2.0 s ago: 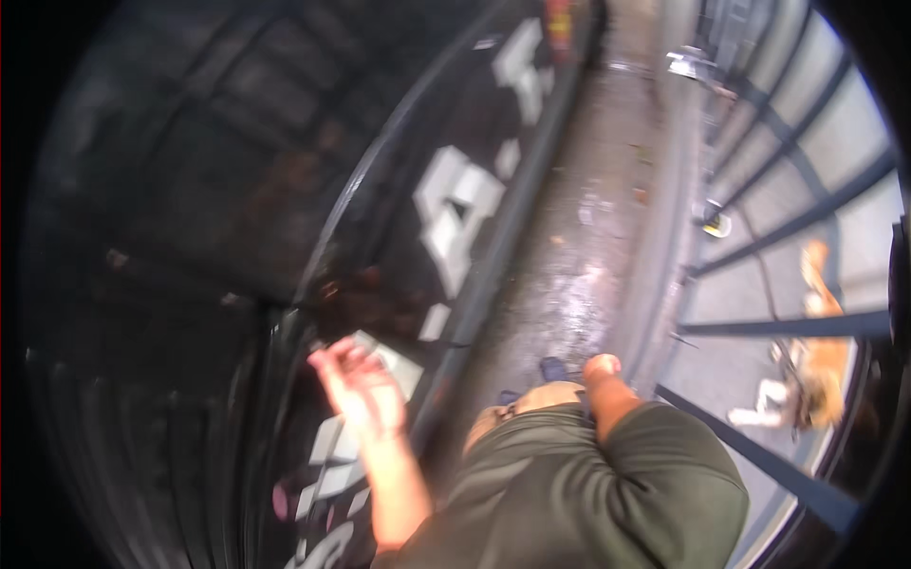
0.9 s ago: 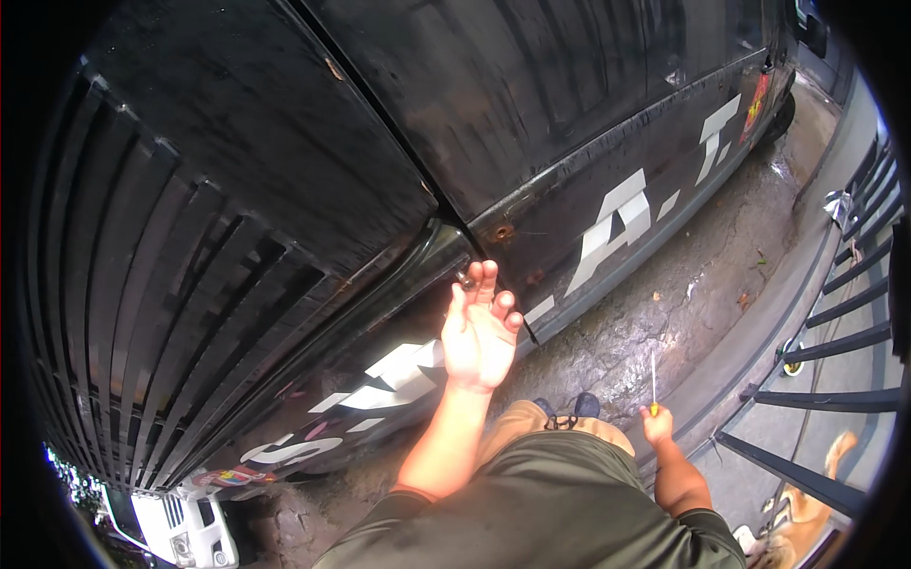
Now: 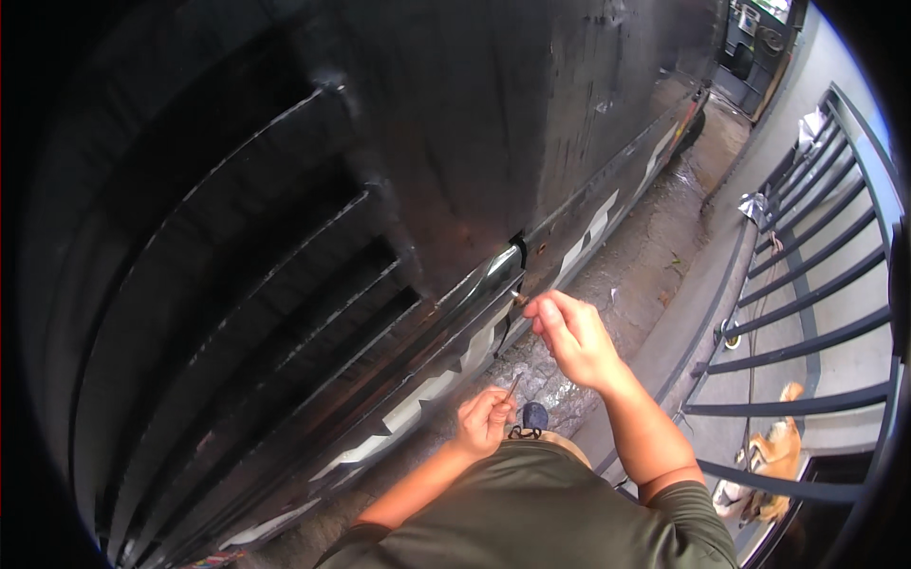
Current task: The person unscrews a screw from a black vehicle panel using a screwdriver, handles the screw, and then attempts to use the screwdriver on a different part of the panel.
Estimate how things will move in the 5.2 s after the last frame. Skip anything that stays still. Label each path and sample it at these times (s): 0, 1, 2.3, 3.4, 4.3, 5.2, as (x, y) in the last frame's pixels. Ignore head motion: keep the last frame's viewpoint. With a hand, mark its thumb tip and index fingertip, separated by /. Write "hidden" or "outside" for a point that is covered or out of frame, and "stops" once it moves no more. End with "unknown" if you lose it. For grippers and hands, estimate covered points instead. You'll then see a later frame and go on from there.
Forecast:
yellow-handled flathead screwdriver: (504, 400) (394, 420) hidden (400, 387) (382, 412) (374, 420)
left hand: (509, 404)/(509, 404) (427, 405)/(424, 374) (453, 397)/(448, 373) (433, 384)/(430, 364) (416, 392)/(415, 369) (409, 400)/(411, 375)
right hand: (545, 304)/(534, 319) (533, 292)/(537, 288) (551, 295)/(550, 289) (532, 291)/(538, 285) (525, 301)/(523, 292) (530, 304)/(534, 285)

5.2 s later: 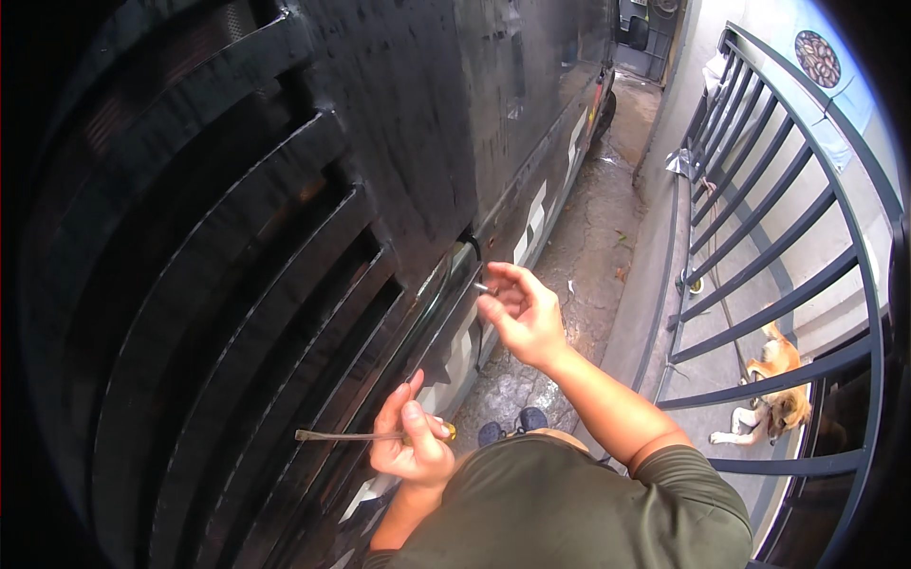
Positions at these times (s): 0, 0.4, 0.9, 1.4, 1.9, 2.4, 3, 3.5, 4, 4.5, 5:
yellow-handled flathead screwdriver: (382, 435) (394, 425) (409, 392) (404, 392) (396, 395) (402, 399) (521, 328) (591, 255) (642, 216) (614, 241) (569, 297)
long silver screw: (483, 287) (484, 287) (482, 289) (478, 288) (480, 288) (525, 268) (644, 295) (697, 317) (689, 316) hidden hidden
left hand: (409, 407)/(404, 384) (419, 402)/(414, 379) (429, 373)/(428, 353) (424, 371)/(423, 352) (422, 372)/(421, 354) (439, 378)/(432, 358) (540, 330)/(530, 325) (600, 264)/(591, 262) (639, 222)/(637, 222) (623, 237)/(619, 229) (572, 277)/(559, 262)
right hand: (492, 296)/(490, 278) (490, 300)/(490, 289) (485, 305)/(490, 293) (484, 306)/(487, 288) (496, 306)/(495, 298) (540, 282)/(536, 272) (640, 296)/(635, 299) (689, 304)/(687, 310) (660, 312)/(670, 314) (612, 266)/(607, 250) (573, 318)/(565, 315)

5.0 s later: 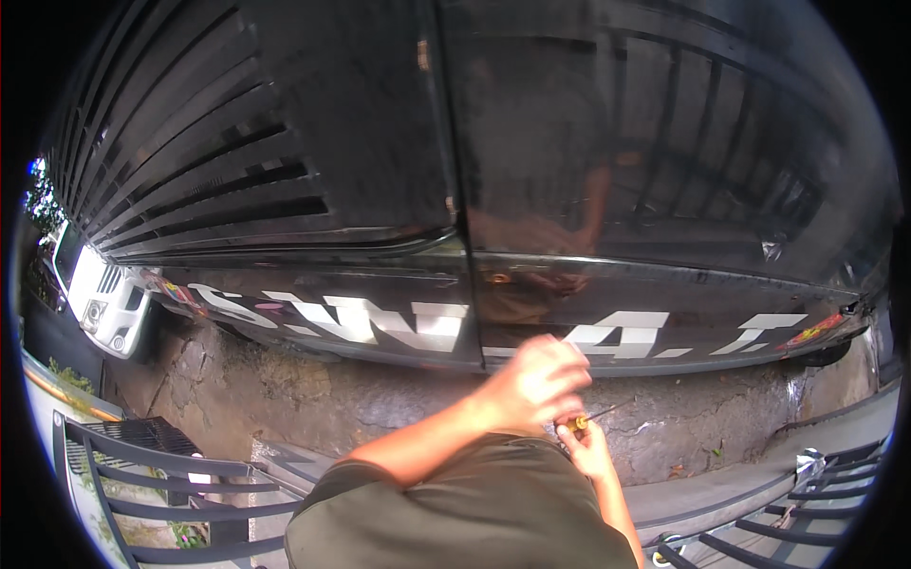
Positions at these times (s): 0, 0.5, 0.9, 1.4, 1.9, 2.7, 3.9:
yellow-handled flathead screwdriver: (584, 420) (490, 378) (488, 373) (351, 377) (222, 338) (190, 342) (166, 323)
left hand: (569, 403)/(576, 379) (416, 304)/(408, 287) (407, 391)/(407, 364) (305, 359)/(306, 332) (213, 294)/(222, 291) (204, 297)/(215, 299) (197, 277)/(190, 293)
right hand: (561, 434)/(562, 425) (461, 388)/(468, 383) (455, 378)/(463, 379) (345, 394)/(352, 382) (226, 376)/(236, 353) (178, 370)/(194, 359) (145, 350)/(153, 347)

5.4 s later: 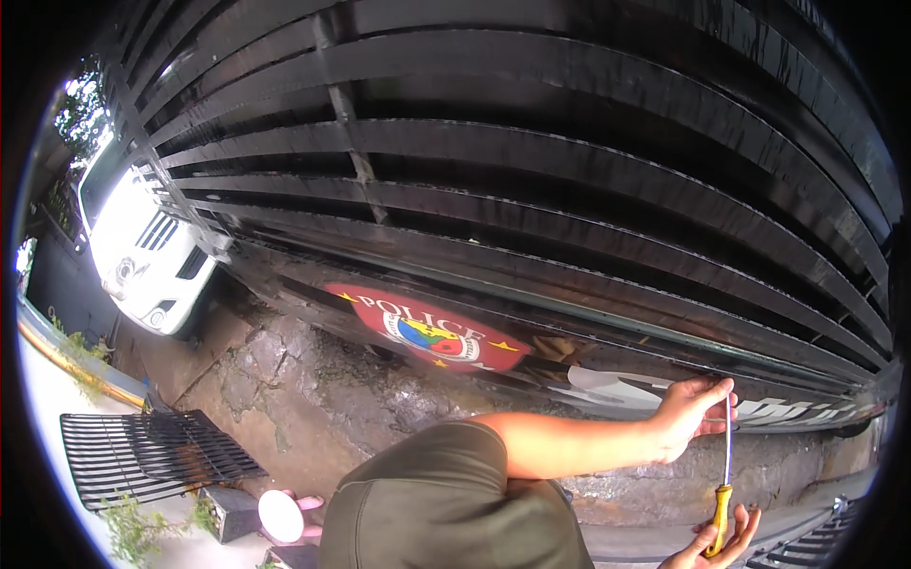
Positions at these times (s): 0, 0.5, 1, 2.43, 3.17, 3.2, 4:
yellow-handled flathead screwdriver: (727, 469) (718, 470) (710, 472) (691, 463) stops
left hand: (729, 384)/(733, 393) (718, 388)/(723, 386) (713, 421)/(721, 420) (707, 372)/(719, 381) (707, 363)/(718, 374) stops
right hand: (719, 522)/(739, 515) (728, 529)/(721, 507) (700, 523)/(709, 516) (668, 517)/(688, 511) (666, 508)/(683, 502) (672, 517)/(689, 510) (659, 516)/(682, 516)

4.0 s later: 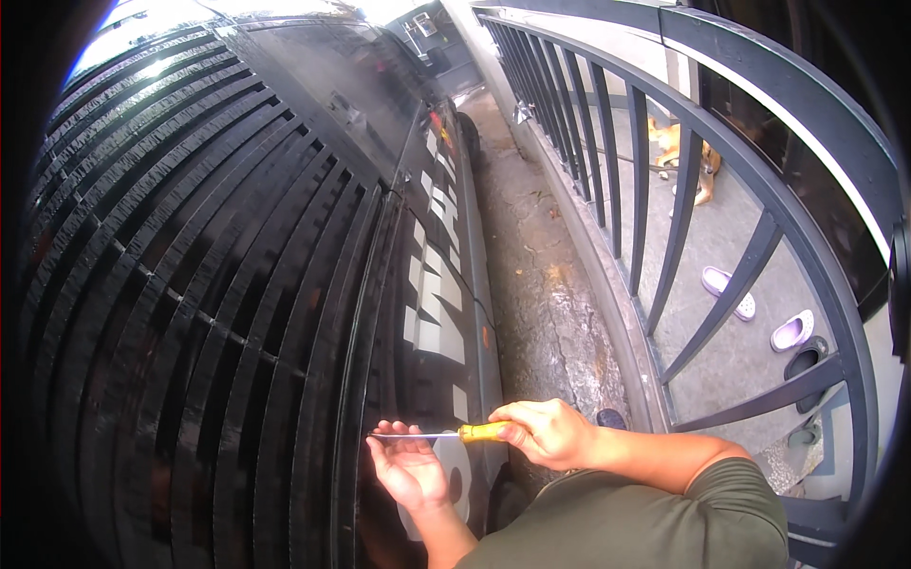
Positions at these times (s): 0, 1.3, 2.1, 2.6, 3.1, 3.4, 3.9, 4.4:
yellow-handled flathead screwdriver: (448, 434) (453, 439) (510, 400) (400, 370) (392, 345) (383, 340) (395, 293) (392, 261)
left hand: (368, 443)/(378, 431) (369, 445)/(377, 432) (382, 442)/(379, 428) (382, 447)/(382, 430) (397, 439)/(382, 451) (380, 443)/(384, 461) (380, 448)/(385, 467) (382, 467)/(377, 485)
right hand: (499, 448)/(493, 421) (499, 456)/(494, 427) (498, 428)/(498, 416) (376, 383)/(384, 392) (380, 388)/(392, 386) (380, 383)/(395, 386) (400, 326)/(404, 336) (400, 282)/(401, 299)

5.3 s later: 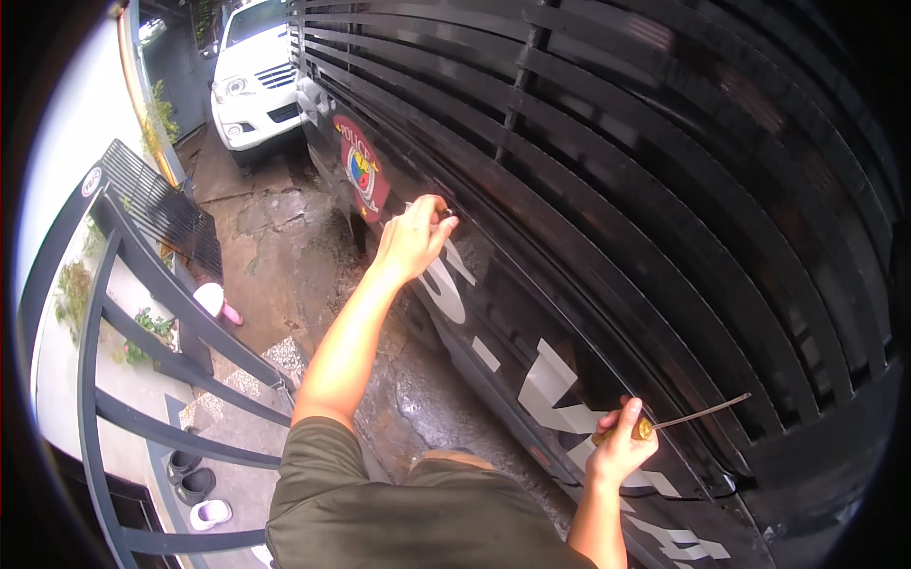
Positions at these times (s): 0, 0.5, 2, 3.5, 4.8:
yellow-handled flathead screwdriver: (663, 425) (665, 430) (669, 435) (668, 438) (664, 448)

